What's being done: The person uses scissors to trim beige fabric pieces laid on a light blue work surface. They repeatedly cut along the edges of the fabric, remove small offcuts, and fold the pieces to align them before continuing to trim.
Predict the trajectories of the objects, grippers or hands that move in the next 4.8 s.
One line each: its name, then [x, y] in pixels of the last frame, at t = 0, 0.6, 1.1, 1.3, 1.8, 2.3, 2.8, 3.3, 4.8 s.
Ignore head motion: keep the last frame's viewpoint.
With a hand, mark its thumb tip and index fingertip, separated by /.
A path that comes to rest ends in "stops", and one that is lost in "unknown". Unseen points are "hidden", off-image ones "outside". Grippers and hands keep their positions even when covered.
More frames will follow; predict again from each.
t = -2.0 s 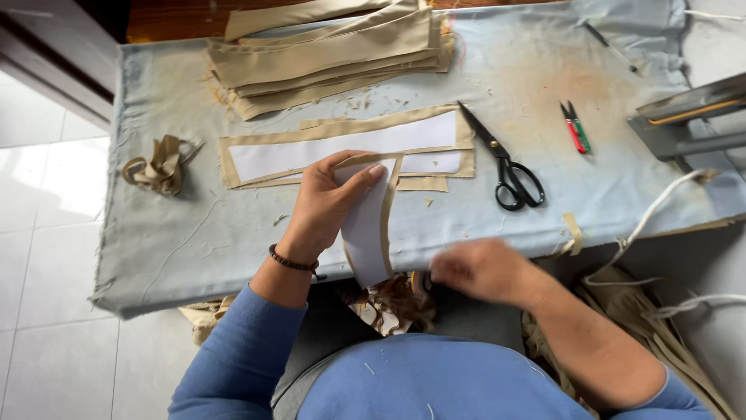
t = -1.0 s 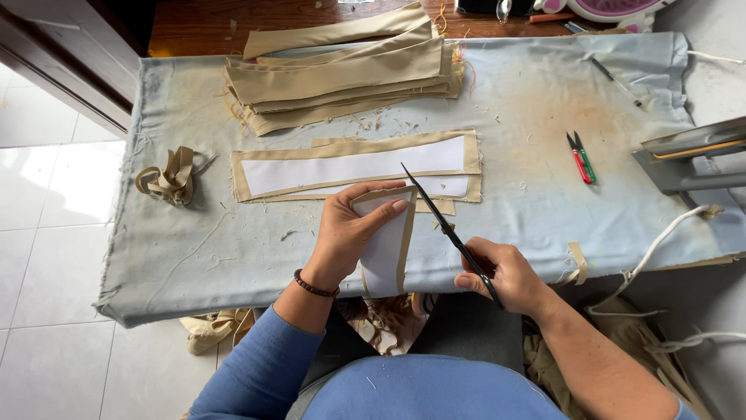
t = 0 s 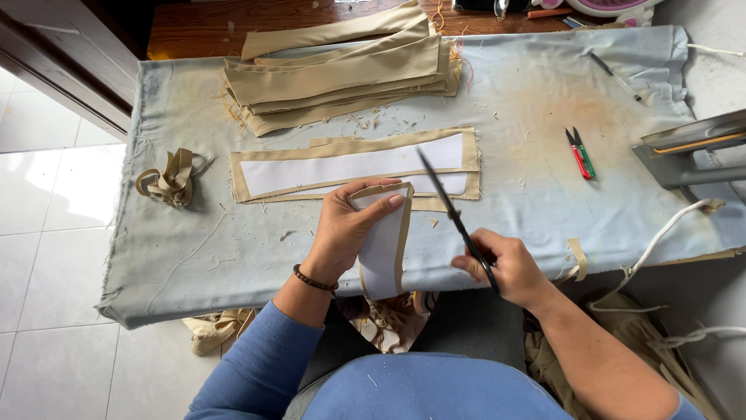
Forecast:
large black scissors: [459, 224] [467, 212] [480, 215] [480, 216] [459, 217] [434, 219] [453, 97] [462, 36] [404, 136]
beige fabric strip with white interfacing: [385, 254] [376, 258] [382, 259] [382, 259] [392, 254] [401, 251] [407, 220] [418, 145] [344, 82]
left hand: [406, 197]/[397, 180] [398, 216]/[385, 183] [406, 214]/[390, 187] [407, 214]/[391, 188] [397, 193]/[379, 177] [394, 186]/[376, 179] [418, 189]/[407, 181] [437, 240]/[440, 231] [371, 90]/[355, 84]
right hand: [453, 259]/[468, 263] [481, 256]/[499, 228] [489, 260]/[528, 236] [491, 260]/[530, 237] [454, 266]/[477, 252] [427, 256]/[453, 258] [407, 163]/[429, 157] [433, 39]/[456, 34] [402, 177]/[417, 187]

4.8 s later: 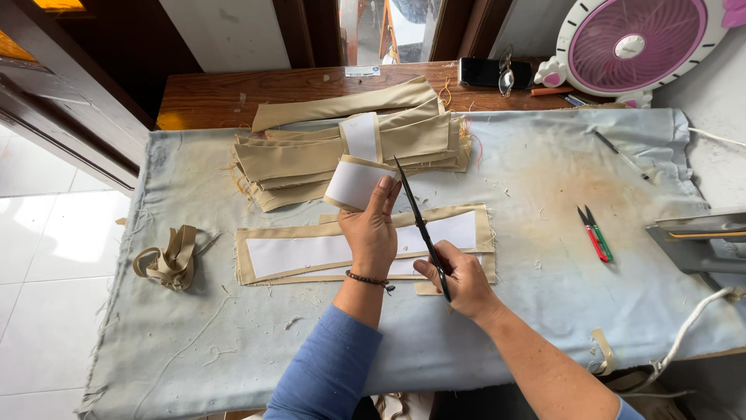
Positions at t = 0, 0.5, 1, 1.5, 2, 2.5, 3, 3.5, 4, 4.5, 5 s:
large black scissors: [422, 229] [436, 237] [446, 247] [437, 254] [430, 255] [432, 258] [447, 258] [450, 262] [457, 266] [495, 239] [521, 248]
beige fabric strip with white interfacing: [359, 169] [361, 174] [365, 185] [368, 192] [375, 194] [374, 196] [372, 193] [373, 193] [374, 194] [379, 197] [418, 205]
left hand: [387, 178]/[370, 170] [392, 192]/[376, 182] [398, 206]/[382, 194] [393, 203]/[378, 195] [396, 206]/[383, 200] [397, 207]/[385, 203] [400, 211]/[383, 202] [398, 211]/[383, 201] [402, 215]/[387, 204] [385, 211]/[382, 206] [426, 241]/[442, 223]
right hand: [416, 262]/[431, 270] [430, 274]/[446, 277] [443, 284]/[465, 283] [428, 293]/[448, 294] [416, 289]/[438, 298] [420, 293]/[440, 302] [444, 297]/[468, 300] [448, 298]/[471, 304] [457, 304]/[481, 304] [488, 277]/[513, 275] [451, 259]/[454, 243]

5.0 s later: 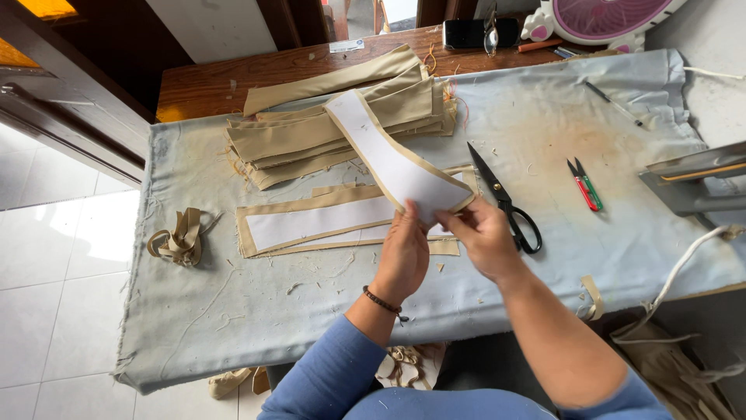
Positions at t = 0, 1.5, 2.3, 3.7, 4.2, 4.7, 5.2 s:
beige fabric strip with white interfacing: [396, 167] [383, 220] [375, 215] [388, 258] [406, 257] [408, 266] [409, 266]
left hand: [404, 200]/[421, 182] [432, 239]/[433, 247] [428, 263]/[430, 219] [390, 231]/[386, 225] [399, 250]/[386, 246] [365, 245]/[399, 220] [390, 230]/[390, 232]
right hand: [433, 216]/[435, 202] [443, 248]/[450, 251] [445, 233]/[448, 225] [394, 262]/[411, 239] [402, 279]/[408, 261] [416, 236]/[421, 238] [433, 239]/[434, 247]

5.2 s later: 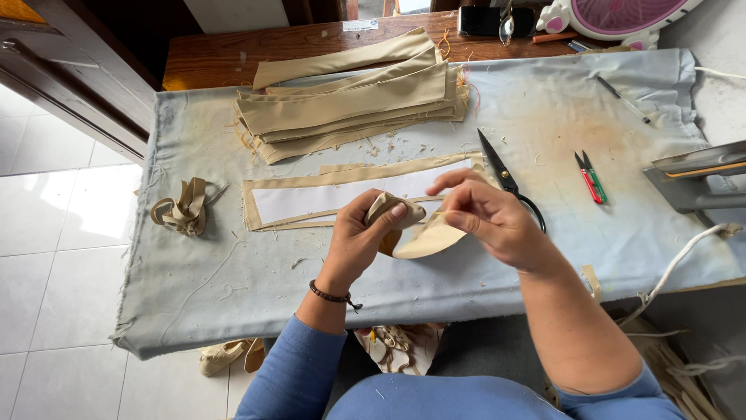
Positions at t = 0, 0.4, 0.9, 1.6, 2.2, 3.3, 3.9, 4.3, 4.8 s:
beige fabric strip with white interfacing: [422, 240] [419, 239] [419, 236] [373, 218] [440, 208] [426, 227] [413, 247] [415, 246] [418, 253]
left hand: [403, 205]/[402, 208] [390, 199]/[389, 209] [387, 197]/[386, 208] [296, 192]/[269, 188] [433, 212]/[435, 209] [438, 207]/[432, 206] [421, 215]/[410, 215] [443, 228]/[425, 213] [401, 205]/[416, 184]
right hand: [449, 213]/[449, 221] [454, 182]/[455, 193] [433, 197]/[435, 173] [464, 212]/[462, 216] [450, 198]/[459, 185] [444, 205]/[431, 198] [440, 202]/[432, 201] [439, 205]/[439, 200] [439, 231]/[435, 211]

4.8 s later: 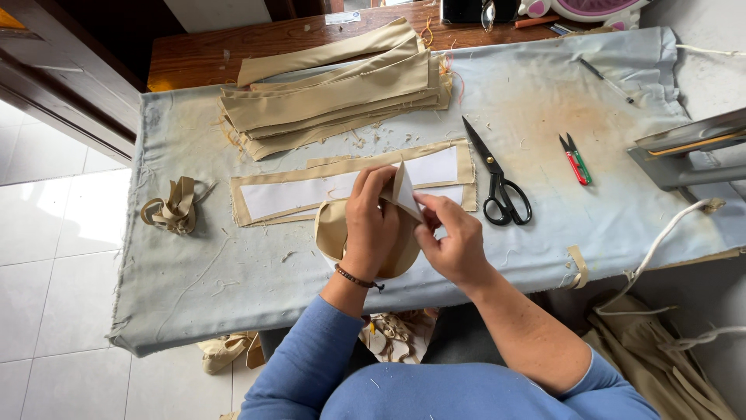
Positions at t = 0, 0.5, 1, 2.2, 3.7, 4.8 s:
beige fabric strip with white interfacing: [401, 239] [384, 232] [380, 233] [404, 259] [440, 246] [402, 248]
left hand: [383, 193]/[396, 171] [407, 199]/[413, 184] [406, 209]/[413, 200] [405, 208]/[401, 194] [386, 208]/[395, 206] [373, 205]/[367, 194]
right hand: [420, 216]/[415, 197] [427, 194]/[423, 173] [424, 198]/[423, 189] [419, 200]/[416, 197] [446, 185]/[440, 194] [408, 216]/[398, 225]

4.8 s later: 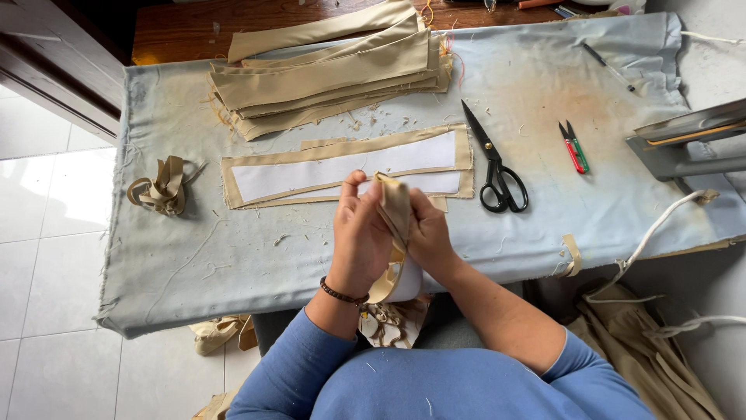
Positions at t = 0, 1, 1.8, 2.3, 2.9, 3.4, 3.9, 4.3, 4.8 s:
beige fabric strip with white interfacing: [399, 233] [401, 240] [402, 247] [399, 249] [401, 251] [407, 250] [416, 233] [461, 165] [470, 164]
left hand: [370, 188]/[364, 178] [424, 203]/[404, 181] [420, 198]/[411, 178] [423, 199]/[414, 182] [400, 193]/[399, 185] [421, 196]/[421, 188] [426, 215]/[414, 181] [407, 224]/[392, 228] [391, 225]/[381, 208]
right hand: [405, 200]/[395, 210] [436, 172]/[433, 172] [449, 158]/[442, 159] [461, 160]/[454, 163] [452, 185]/[441, 189] [473, 150]/[465, 152] [463, 147]/[461, 153] [558, 96]/[551, 103] [583, 107]/[590, 114]

